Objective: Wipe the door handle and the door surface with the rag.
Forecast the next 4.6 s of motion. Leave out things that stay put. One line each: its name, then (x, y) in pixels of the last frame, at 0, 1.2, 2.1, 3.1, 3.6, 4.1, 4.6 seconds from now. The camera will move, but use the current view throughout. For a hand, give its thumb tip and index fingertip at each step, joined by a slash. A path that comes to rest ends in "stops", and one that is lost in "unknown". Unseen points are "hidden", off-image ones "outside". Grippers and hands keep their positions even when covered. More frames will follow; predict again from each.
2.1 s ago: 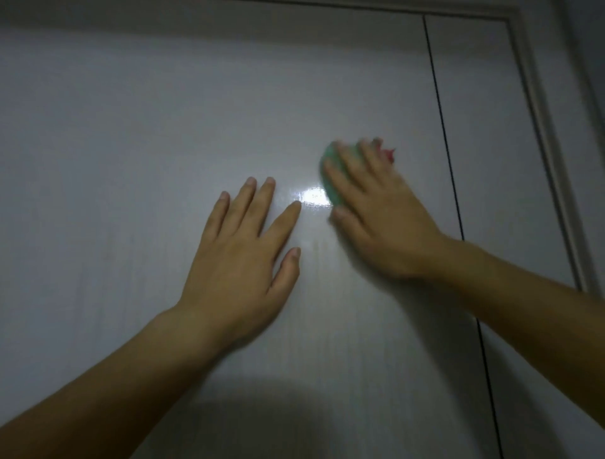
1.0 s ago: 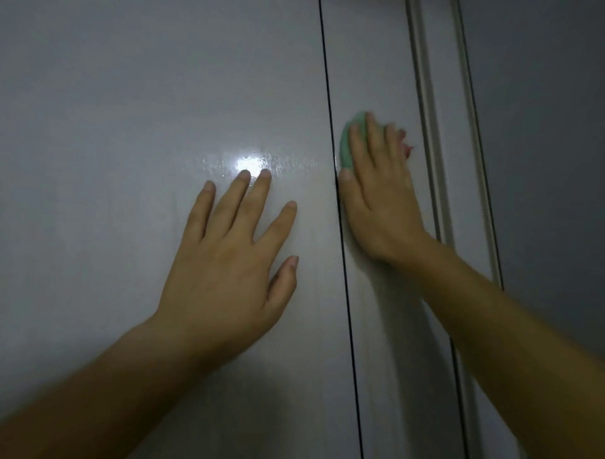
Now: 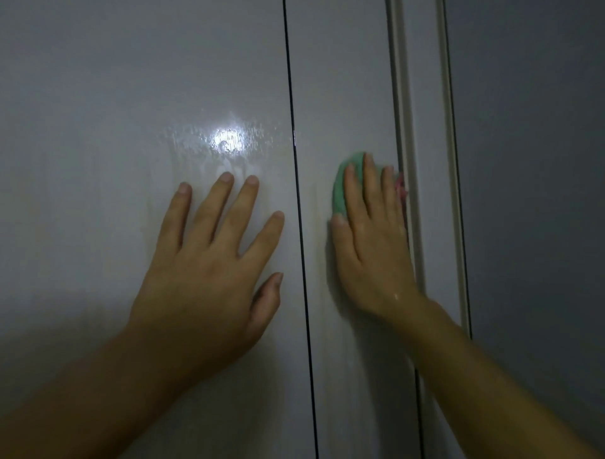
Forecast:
green and pink rag: (364, 186) (257, 130) (77, 190) outside outside outside outside
left hand: (273, 269)/(265, 210) (171, 260)/(158, 183) outside outside outside outside outside
right hand: (338, 213)/(357, 161) (233, 167)/(241, 100) (54, 253)/(31, 169) outside outside outside outside

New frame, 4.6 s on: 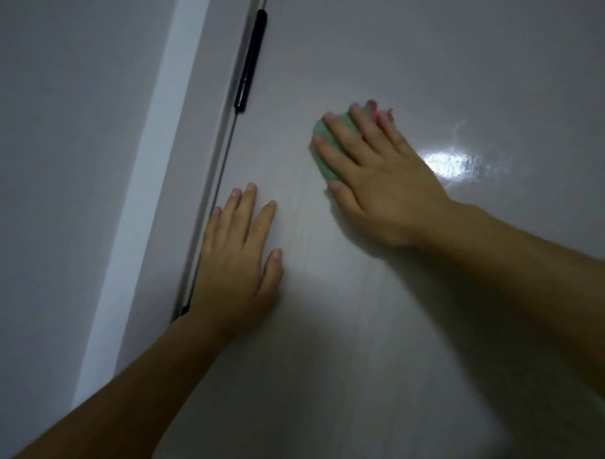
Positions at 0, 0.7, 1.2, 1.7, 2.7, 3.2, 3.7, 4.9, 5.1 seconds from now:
green and pink rag: (346, 142) (256, 210) (279, 202) (318, 303) (347, 281) (412, 312) (495, 333) outside outside
left hand: (275, 247)/(267, 200) (252, 340)/(238, 286) (242, 359)/(231, 307) (241, 360)/(230, 306) (239, 403)/(239, 341) (339, 377)/(342, 317) (396, 389)/(394, 326) (576, 441)/(559, 365) outside
right hand: (331, 178)/(322, 130) (257, 248)/(240, 203) (265, 236)/(263, 188) (319, 341)/(302, 291) (331, 318)/(327, 266) (398, 355)/(395, 291) (485, 369)/(476, 309) outside outside

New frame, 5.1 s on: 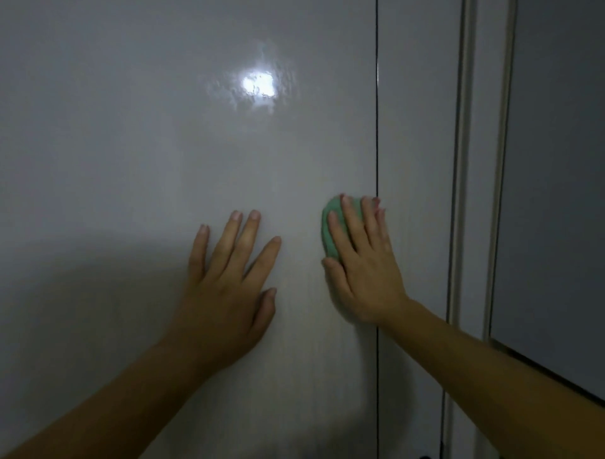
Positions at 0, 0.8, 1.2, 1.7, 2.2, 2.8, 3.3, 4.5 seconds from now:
green and pink rag: (348, 226) (421, 260) (412, 291) (412, 298) (396, 292) (418, 339) (331, 323) (225, 317)
left hand: (267, 286)/(268, 237) (326, 330)/(322, 288) (330, 369)/(326, 323) (327, 366)/(326, 320) (322, 381)/(319, 334) (312, 384)/(309, 338) (258, 388)/(261, 335) (172, 384)/(171, 329)
right hand: (326, 251)/(334, 206) (396, 276)/(421, 241) (386, 305)/(417, 274) (386, 305)/(410, 280) (371, 307)/(391, 273) (398, 345)/(425, 323) (305, 345)/(321, 302) (223, 352)/(198, 314)

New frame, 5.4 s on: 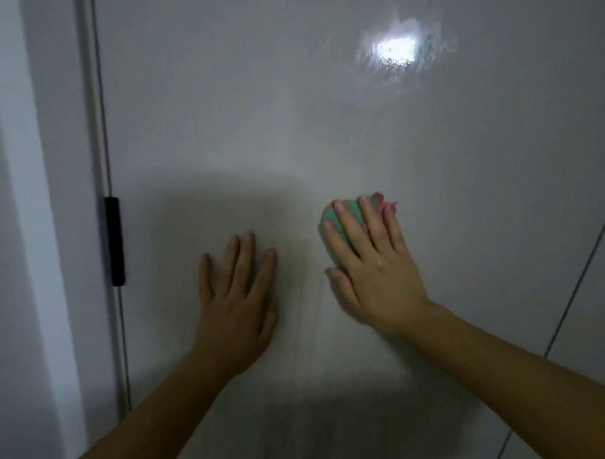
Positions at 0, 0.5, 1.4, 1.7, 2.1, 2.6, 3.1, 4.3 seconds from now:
green and pink rag: (352, 224) (277, 270) (164, 195) (155, 272) (177, 248) (258, 308) (323, 315) (505, 338)
left hand: (272, 299)/(266, 249) (211, 296)/(200, 253) (164, 342)/(153, 301) (167, 361)/(154, 318) (169, 364)/(160, 322) (198, 364)/(197, 317) (240, 367)/(242, 320) (392, 383)/(395, 335)
right hand: (330, 260)/(327, 214) (281, 313)/(258, 275) (166, 236)/(144, 193) (170, 302)/(139, 272) (180, 277)/(157, 240) (260, 334)/(238, 299) (326, 339)/(306, 304) (477, 350)/(495, 315)

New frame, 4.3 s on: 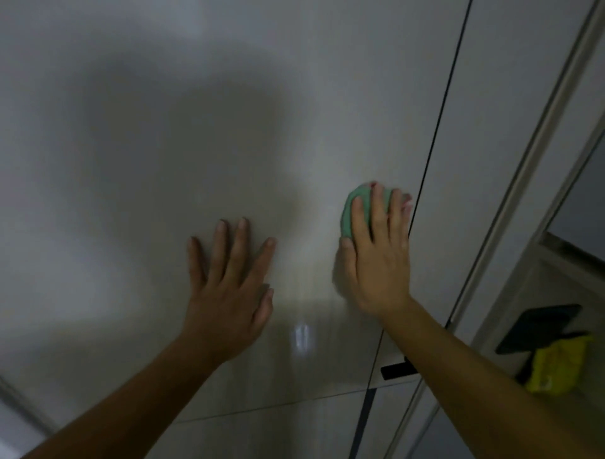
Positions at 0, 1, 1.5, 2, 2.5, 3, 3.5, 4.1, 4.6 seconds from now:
green and pink rag: (371, 213) (441, 262) (386, 257) (341, 309) (425, 298) (378, 322) (346, 374) (374, 375) (318, 350)
left hand: (267, 283)/(262, 234) (317, 278)/(313, 230) (273, 327)/(274, 282) (276, 368)/(285, 327) (289, 358)/(296, 326) (293, 361)/(293, 327) (305, 387)/(306, 358) (307, 389)/(307, 361) (263, 369)/(252, 339)
right hand: (347, 231)/(360, 192) (421, 271)/(452, 251) (362, 266)/(395, 243) (320, 316)/(347, 295) (409, 298)/(440, 296) (352, 319)/(388, 305) (327, 381)/(344, 360) (356, 379)/(380, 365) (295, 358)/(311, 337)

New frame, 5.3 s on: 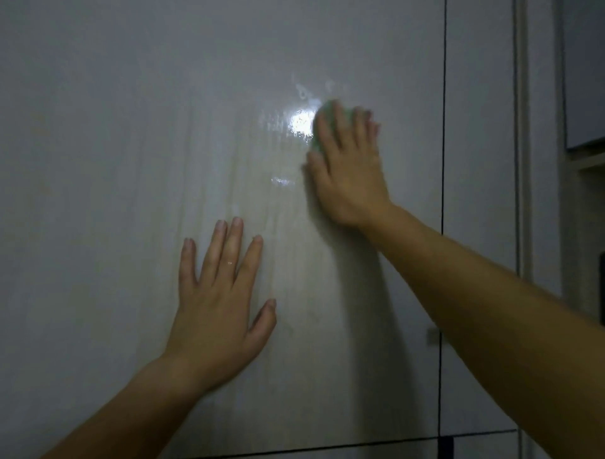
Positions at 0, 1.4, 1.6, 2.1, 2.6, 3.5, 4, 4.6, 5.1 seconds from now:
green and pink rag: (341, 130) (312, 141) (282, 213) (275, 193) (208, 78) (87, 89) (25, 118) outside outside
left hand: (269, 298)/(255, 238) (213, 266)/(197, 199) (214, 267)/(199, 201) (207, 265)/(197, 198) (97, 242)/(50, 178) (74, 243)/(33, 178) (18, 264)/outside (11, 265)/outside outside
right hand: (311, 151)/(325, 109) (287, 163)/(297, 116) (272, 249)/(264, 201) (255, 226)/(253, 174) (174, 102)/(189, 56) (56, 130)/(62, 74) (16, 165)/outside outside outside

